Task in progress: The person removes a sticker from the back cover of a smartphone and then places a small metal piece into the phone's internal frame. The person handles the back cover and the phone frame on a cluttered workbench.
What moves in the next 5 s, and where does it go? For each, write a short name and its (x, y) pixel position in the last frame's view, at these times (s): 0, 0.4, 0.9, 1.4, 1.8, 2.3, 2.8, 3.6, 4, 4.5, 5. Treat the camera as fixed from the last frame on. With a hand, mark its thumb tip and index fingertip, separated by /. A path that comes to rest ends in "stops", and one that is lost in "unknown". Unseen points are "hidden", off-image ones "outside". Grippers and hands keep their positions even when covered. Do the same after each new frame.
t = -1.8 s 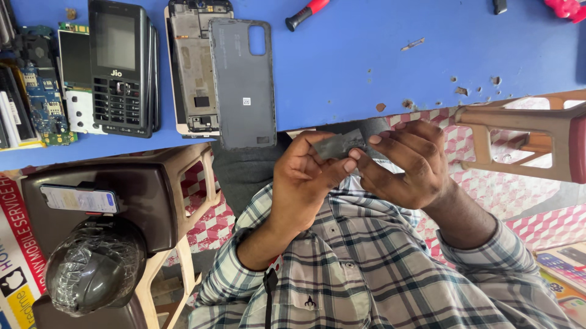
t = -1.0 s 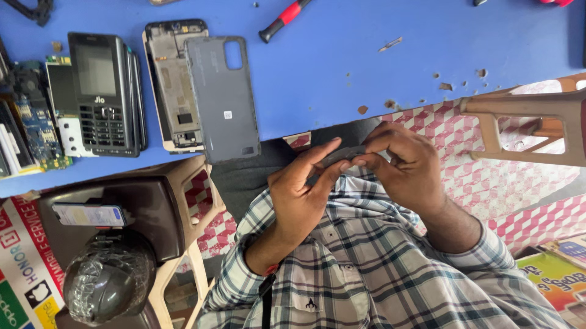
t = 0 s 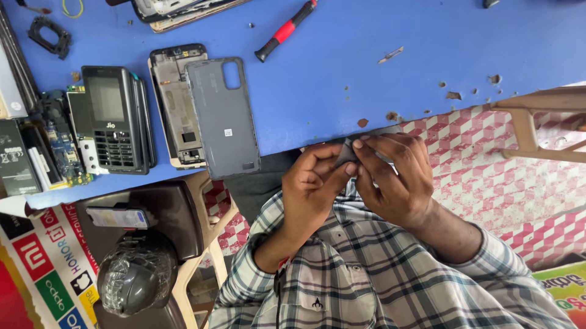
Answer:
dark grey sticker: (346, 154) (346, 160) (351, 165) (350, 178) (352, 179) (355, 175) (352, 175) (355, 179) (357, 181) (351, 176) (356, 173)
left hand: (349, 168)/(344, 150) (339, 158)/(339, 152) (347, 170)/(345, 165) (345, 175)/(345, 166) (340, 179)/(343, 172) (346, 176)/(345, 167) (345, 175)/(342, 163) (346, 184)/(347, 164) (351, 188)/(351, 180) (344, 180)/(343, 172) (345, 175)/(342, 169)
right hand: (364, 156)/(358, 141) (363, 171)/(360, 153) (358, 165)/(361, 160) (360, 172)/(361, 162) (366, 174)/(361, 168) (372, 181)/(363, 165) (360, 170)/(364, 163) (366, 172)/(366, 164) (365, 176)/(365, 167) (366, 178)/(365, 169) (355, 185)/(363, 168)

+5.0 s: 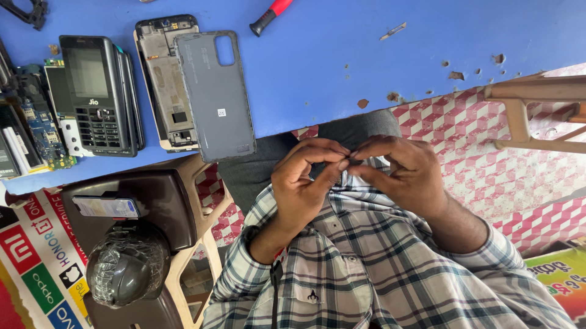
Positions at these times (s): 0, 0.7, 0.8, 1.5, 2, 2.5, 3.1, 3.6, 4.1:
dark grey sticker: (353, 160) (352, 160) (352, 160) (348, 158) (351, 161) (355, 158) (349, 155) (345, 157) (338, 162)
right hand: (352, 173)/(361, 156) (361, 158)/(360, 152) (360, 159)/(361, 155) (358, 154)/(360, 158) (358, 167)/(368, 159) (366, 162)/(365, 144) (355, 154)/(359, 152) (350, 157)/(357, 151) (338, 160)/(349, 156)

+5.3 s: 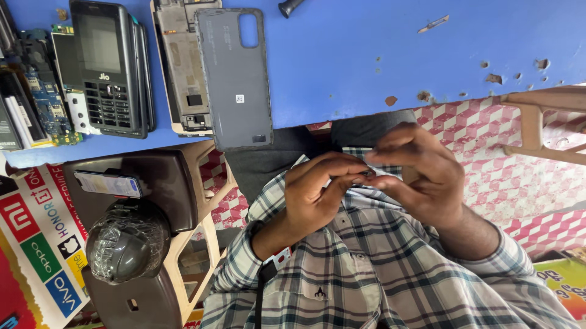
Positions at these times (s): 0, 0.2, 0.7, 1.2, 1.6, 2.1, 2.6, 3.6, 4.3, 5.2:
dark grey sticker: (368, 173) (365, 173) (370, 169) (369, 176) (364, 159) hidden hidden hidden hidden hidden
left hand: (355, 170)/(358, 164) (358, 169)/(355, 165) (371, 175)/(359, 164) (366, 179)/(360, 169) (363, 174)/(357, 164) (362, 198)/(350, 176) (357, 198)/(341, 182) (333, 191)/(320, 183) (348, 237)/(328, 195) (349, 187)/(338, 174)
right hand: (375, 181)/(380, 158) (370, 172)/(376, 165) (372, 161)/(380, 158) (369, 177)/(375, 166) (367, 159)/(377, 151) (372, 166)/(372, 159) (384, 199)/(371, 171) (349, 182)/(356, 176) (361, 204)/(361, 198) (358, 180)/(354, 176)

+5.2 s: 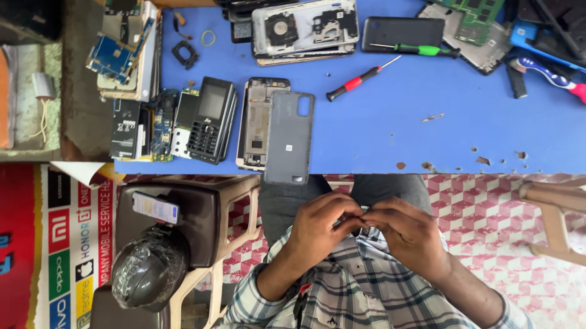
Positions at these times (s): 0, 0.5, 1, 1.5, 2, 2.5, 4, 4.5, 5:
left hand: (364, 224)/(356, 210) (368, 222)/(372, 205) (377, 236)/(375, 220) (378, 228)/(370, 215) (373, 242)/(366, 227) (370, 242)/(369, 228) outside outside outside
right hand: (371, 221)/(368, 215) (377, 225)/(369, 218) (381, 234)/(379, 230) (390, 220)/(382, 221) (383, 234)/(381, 233) (380, 220)/(384, 211) (416, 92)/(429, 104) (430, 77)/(437, 93) (439, 74)/(441, 88)

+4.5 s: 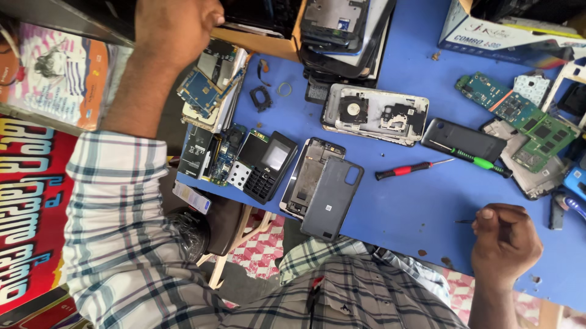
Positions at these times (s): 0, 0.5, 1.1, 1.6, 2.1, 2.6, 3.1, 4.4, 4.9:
left hand: (214, 14)/(211, 18) (222, 15)/(217, 19) (382, 100)/(401, 85) (390, 74)/(400, 47) (414, 69)/(412, 67) (416, 38)/(417, 40) (417, 39)/(417, 35) unknown
right hand: (486, 205)/(488, 220) (496, 205)/(493, 217) (497, 214)/(497, 223) (496, 215)/(498, 225) (500, 216)/(503, 225) (498, 216)/(503, 225) (496, 215)/(500, 224) (476, 215)/(478, 224) (478, 216)/(479, 224)

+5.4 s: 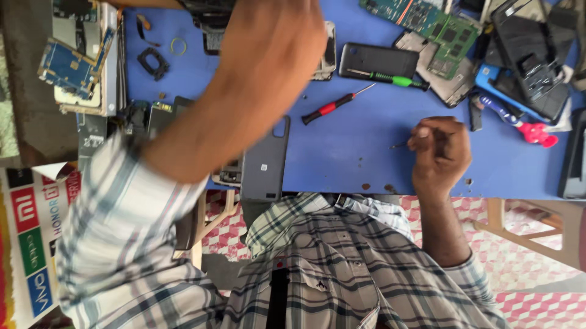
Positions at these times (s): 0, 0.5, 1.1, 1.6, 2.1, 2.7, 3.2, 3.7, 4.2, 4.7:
grey phone back cover: (266, 160) (266, 160) (309, 144) (324, 126) (307, 138) (292, 145) (294, 123) stops
phone internal frame: (229, 172) (229, 172) (229, 172) (229, 172) (244, 130) (336, 136) (343, 117) (361, 129) (366, 136) (365, 136)
red and black screwdriver: (337, 104) (332, 95) (412, 132) (375, 146) (350, 161) (433, 158) (485, 148) (462, 124) (461, 116) (455, 112)
right hand: (421, 124)/(425, 125) (340, 110)/(330, 91) (366, 126)/(374, 117) (344, 137)/(341, 131) (336, 160)/(327, 159) (421, 151)/(424, 148) (447, 148)/(464, 132) (458, 149)/(450, 124) (441, 150)/(453, 120) (395, 148)/(400, 141)

